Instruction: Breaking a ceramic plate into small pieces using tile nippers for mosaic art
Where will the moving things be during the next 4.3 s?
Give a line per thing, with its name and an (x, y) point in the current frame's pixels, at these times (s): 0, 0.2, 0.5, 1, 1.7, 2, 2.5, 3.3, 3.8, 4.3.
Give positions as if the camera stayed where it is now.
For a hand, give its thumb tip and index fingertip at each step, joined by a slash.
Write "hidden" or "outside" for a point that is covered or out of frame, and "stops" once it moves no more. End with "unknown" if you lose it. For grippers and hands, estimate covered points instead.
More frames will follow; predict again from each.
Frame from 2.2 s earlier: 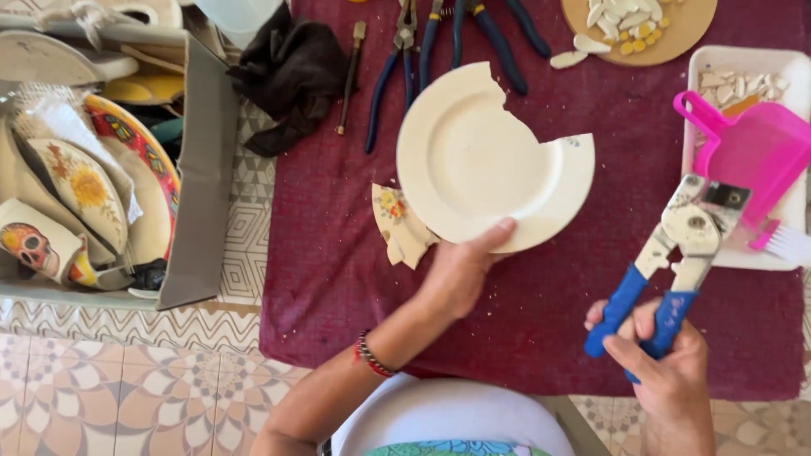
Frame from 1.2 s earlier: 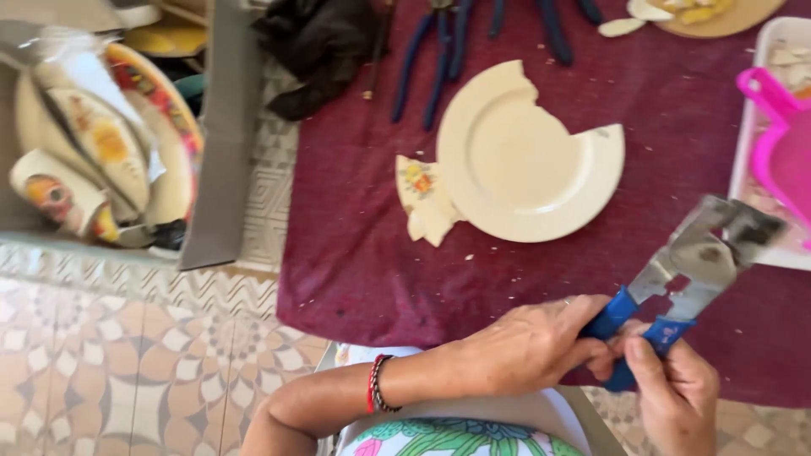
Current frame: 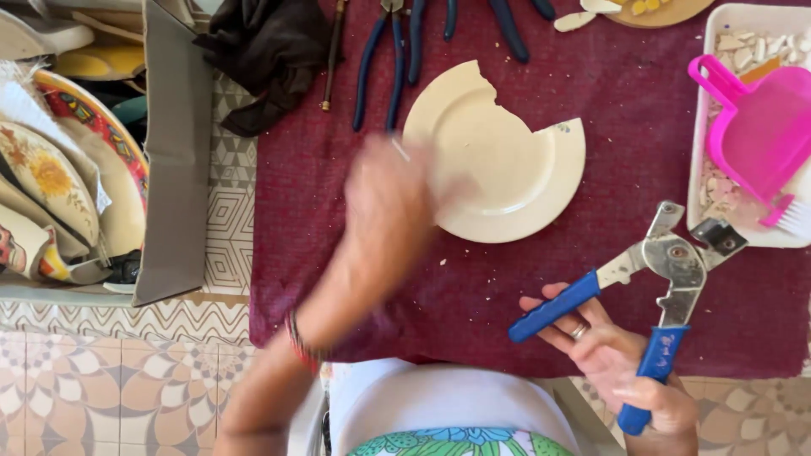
large cream ceramic plate: (492, 158) (492, 158) (492, 158) (510, 142) (485, 90) (486, 95) (494, 117) (487, 125) (483, 128) (490, 144)
silver tile cutter with blue handles: (653, 285) (633, 294) (618, 291) (623, 300) (592, 262) (570, 253) (565, 258) (561, 257) (556, 255) (564, 264)
left hand: (468, 177)/(407, 147) (450, 142)/(405, 104) (456, 130)/(415, 102) (447, 103)/(430, 98) (378, 60)/(374, 53) (384, 44)/(382, 31) (417, 54)/(406, 63) (420, 68)/(413, 68) (422, 72)/(418, 73) (438, 91)/(420, 110)
right hand: (623, 392)/(577, 355) (599, 391)/(540, 362) (581, 383)/(535, 353) (584, 382)/(544, 366) (579, 332)/(547, 322) (573, 320)/(561, 334) (579, 335)/(566, 348) (583, 331)/(556, 332) (575, 323)/(581, 286) (579, 327)/(564, 319)

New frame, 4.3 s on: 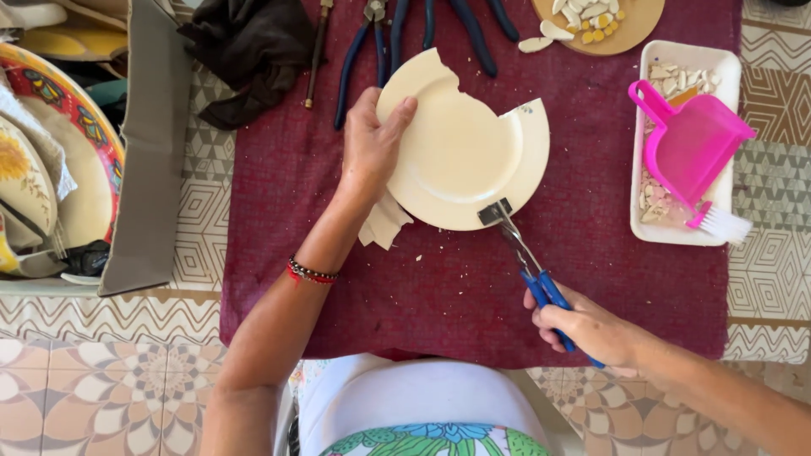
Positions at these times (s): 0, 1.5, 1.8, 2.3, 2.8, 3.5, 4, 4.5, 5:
silver tile cutter with blue handles: (525, 260) (495, 265) (503, 273) (549, 295) (569, 296) (540, 287) (546, 270) stops
left hand: (412, 97)/(394, 115) (550, 303)/(538, 333) (558, 324)/(540, 349) (399, 182)/(402, 164) (406, 139)/(367, 110) (397, 129)/(380, 106) (422, 136)/(369, 72) (403, 119)/(414, 84) (448, 126)/(414, 118)
right hand: (540, 316)/(527, 310) (499, 348)/(511, 353) (521, 345)/(513, 360) (587, 350)/(557, 317) (610, 353)/(591, 343) (563, 360)/(549, 348) (554, 343)/(544, 320) (577, 338)/(560, 328) (560, 326)/(561, 325)

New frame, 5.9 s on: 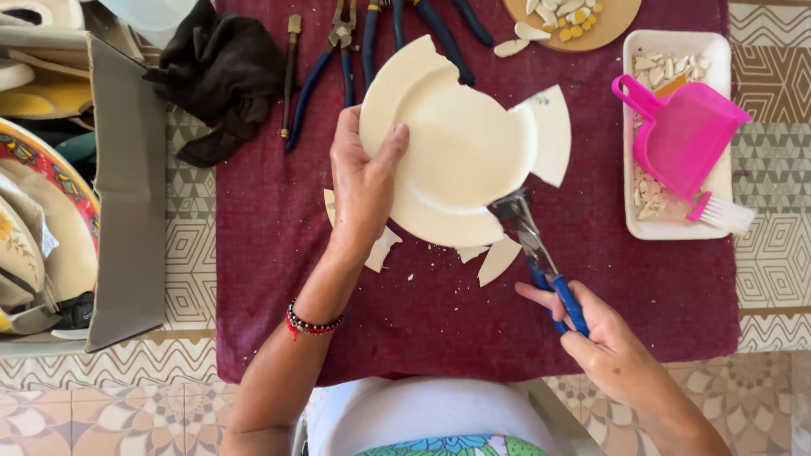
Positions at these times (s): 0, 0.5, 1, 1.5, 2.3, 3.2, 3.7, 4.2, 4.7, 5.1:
large cream ceramic plate: (459, 146) (464, 146) (444, 144) (435, 149) (435, 149) (446, 150) (462, 160) (474, 169) stops
silver tile cutter with blue handles: (536, 253) (540, 253) (539, 246) (572, 214) (592, 252) (567, 265) (542, 265) (532, 262) stops
left hand: (400, 127)/(386, 114) (405, 131)/(391, 120) (392, 128)/(375, 118) (447, 189)/(450, 157) (388, 194)/(377, 188) (404, 146)/(385, 154) (402, 145)/(402, 142) (416, 157)/(417, 152) stops
right hand: (565, 337)/(565, 325) (578, 339)/(560, 318) (570, 305)/(555, 297) (565, 299)/(579, 288) (602, 352)/(554, 331) (590, 358)/(548, 319) (573, 347)/(543, 336) (567, 340)/(539, 331) (558, 334)/(535, 279) (553, 326)/(519, 297)

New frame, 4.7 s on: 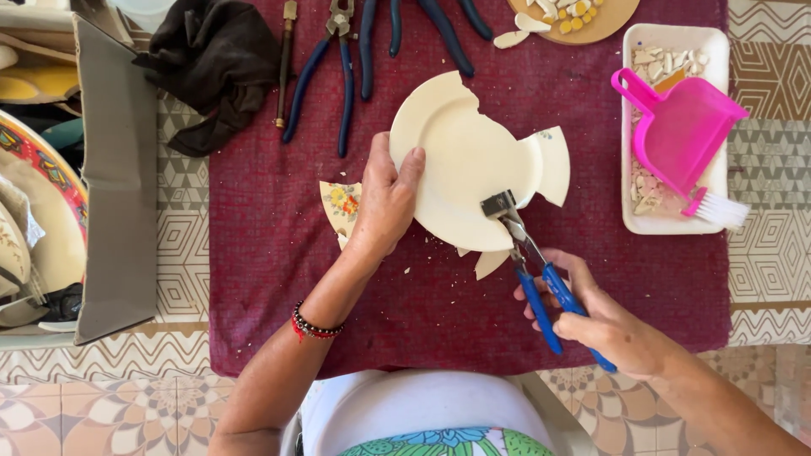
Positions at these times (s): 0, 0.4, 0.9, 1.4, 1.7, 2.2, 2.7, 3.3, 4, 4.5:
large cream ceramic plate: (471, 160) (476, 163) (423, 150) (423, 150) (423, 150) (423, 150) (423, 150) (388, 141) (355, 105) (332, 85)
silver tile cutter with blue handles: (528, 256) (532, 256) (509, 239) (487, 240) (486, 246) (480, 242) (481, 241) (482, 253) (471, 228) (449, 214)
left hand: (416, 150)/(413, 142) (418, 151)/(415, 142) (524, 263)/(504, 259) (537, 264)/(513, 286) (546, 272)/(513, 276) (553, 304)/(527, 307) (550, 306)/(518, 289) (362, 168)/(370, 191) (326, 123)/(339, 161) (281, 89)/(296, 141)
right hand: (553, 327)/(532, 273) (548, 320)/(515, 291) (531, 319)/(502, 292) (504, 336)/(495, 280) (524, 352)/(520, 335) (525, 352)/(543, 337) (521, 344)/(498, 331) (527, 332)/(489, 265) (518, 303)/(490, 233) (496, 283)/(474, 212)

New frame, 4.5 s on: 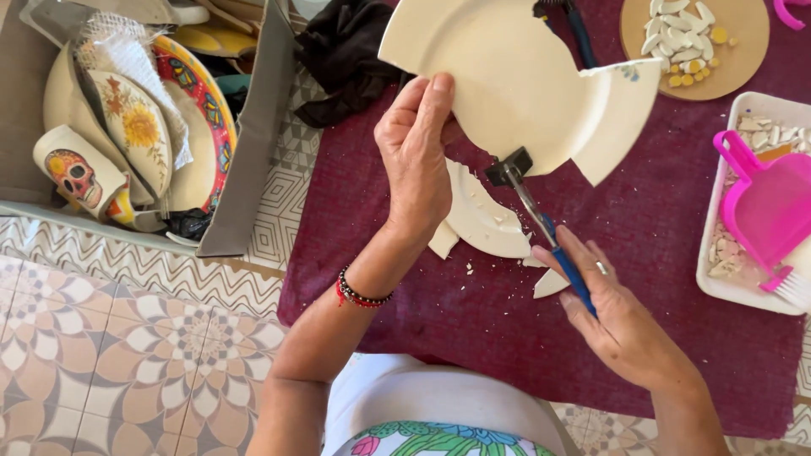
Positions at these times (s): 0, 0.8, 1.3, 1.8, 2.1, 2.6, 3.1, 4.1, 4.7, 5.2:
large cream ceramic plate: (517, 79) (351, 159) (352, 168) stops
silver tile cutter with blue handles: (541, 222) (603, 184) stops
ceramic shard with flower print: (442, 238) (442, 238) (442, 238) (411, 221) (387, 208) (388, 193) (444, 134) (404, 80) (395, 74) (385, 84)
plain curved plate rim piece: (484, 215) (484, 215) (491, 190) (517, 178) (516, 181) stops
left hand: (443, 78)/(438, 125) (324, 119)/(338, 106) (404, 188)/(403, 161) (438, 226)/(437, 189) (456, 202)/(456, 194) (444, 182)/(435, 157) (437, 135)/(421, 125) (416, 119)/(379, 100) (416, 118)/(388, 116) (414, 118)/(387, 112)
right hand: (564, 299)/(559, 228) (582, 230)/(594, 203) (495, 240)/(517, 157) (508, 216)/(536, 155) (512, 210)/(527, 165) (497, 211)/(505, 177) (582, 151)/(590, 128) (541, 55)/(528, 42) (455, 82)/(545, 33) (464, 82)/(531, 53)

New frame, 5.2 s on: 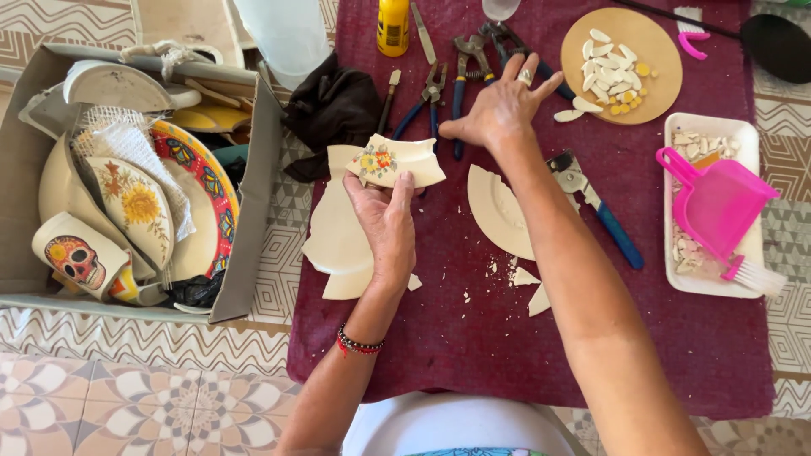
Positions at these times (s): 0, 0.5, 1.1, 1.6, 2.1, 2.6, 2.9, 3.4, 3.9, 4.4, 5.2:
ceramic shard with flower print: (395, 162) (396, 164) (419, 174) (517, 164) (619, 63) (612, 223) (618, 172) (693, 189) (666, 179) (678, 189) (688, 193)
nippers with navy and yellow handles: (473, 79) (475, 89) (634, 122) (728, 184) (652, 267) (713, 243) (666, 268) (791, 273) (778, 248) (790, 242) (769, 246)
small pink dustpan: (718, 203) (718, 203) (718, 203) (728, 201) (638, 228) (662, 229) stops
left hand: (404, 172)/(377, 169) (404, 172)/(373, 164) (416, 180)/(386, 162) (528, 175)/(490, 150) (621, 70)/(588, 48) (611, 226)/(592, 216) (618, 180)/(597, 161) (693, 184)/(684, 163) (676, 194)/(674, 174) (688, 205)/(687, 181) (695, 218)/(693, 194)
right hand: (438, 132)/(493, 101) (454, 123)/(493, 108) (568, 157)/(588, 139) (678, 208)/(716, 201) (604, 288)/(610, 266) (655, 282)/(698, 265) (625, 302)/(653, 284) (724, 318)/(708, 314) (798, 313)/(792, 254) (759, 288)/(792, 250) (732, 290)/(757, 259)

